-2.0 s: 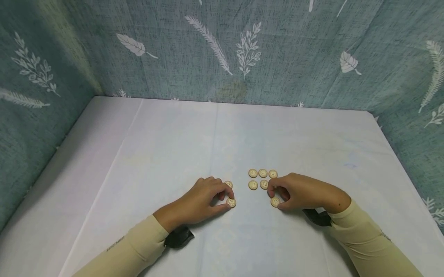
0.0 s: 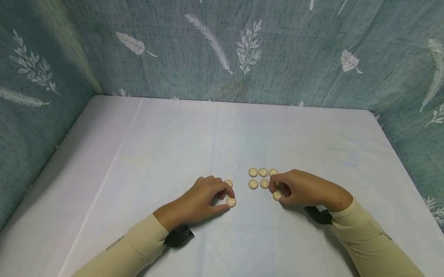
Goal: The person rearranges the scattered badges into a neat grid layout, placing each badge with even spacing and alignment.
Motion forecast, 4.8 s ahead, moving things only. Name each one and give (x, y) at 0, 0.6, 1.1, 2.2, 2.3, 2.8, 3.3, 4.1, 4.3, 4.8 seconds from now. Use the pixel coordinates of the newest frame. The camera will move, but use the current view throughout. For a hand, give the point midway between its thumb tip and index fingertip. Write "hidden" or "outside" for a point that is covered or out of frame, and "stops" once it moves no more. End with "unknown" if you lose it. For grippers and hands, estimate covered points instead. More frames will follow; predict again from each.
round cream badge: (231, 202) (232, 202) (247, 202) (265, 198) stops
left hand: (226, 203) (227, 203) (241, 202) (259, 196) (260, 196) (261, 195) (259, 194) (231, 188) (226, 185) (224, 185)

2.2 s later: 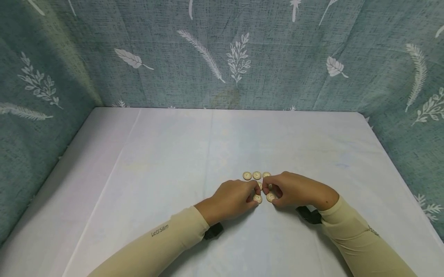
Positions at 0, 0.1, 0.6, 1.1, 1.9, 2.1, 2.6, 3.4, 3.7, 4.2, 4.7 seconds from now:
round cream badge: (224, 187) (224, 187) (224, 187) (224, 187) (224, 187) (225, 187) (225, 188) (226, 190) (225, 189) (237, 196) (245, 197)
left hand: (252, 198) (253, 197) (254, 197) (252, 196) (225, 190) (220, 188) (218, 188) (219, 189) (219, 190) (231, 195) (238, 197)

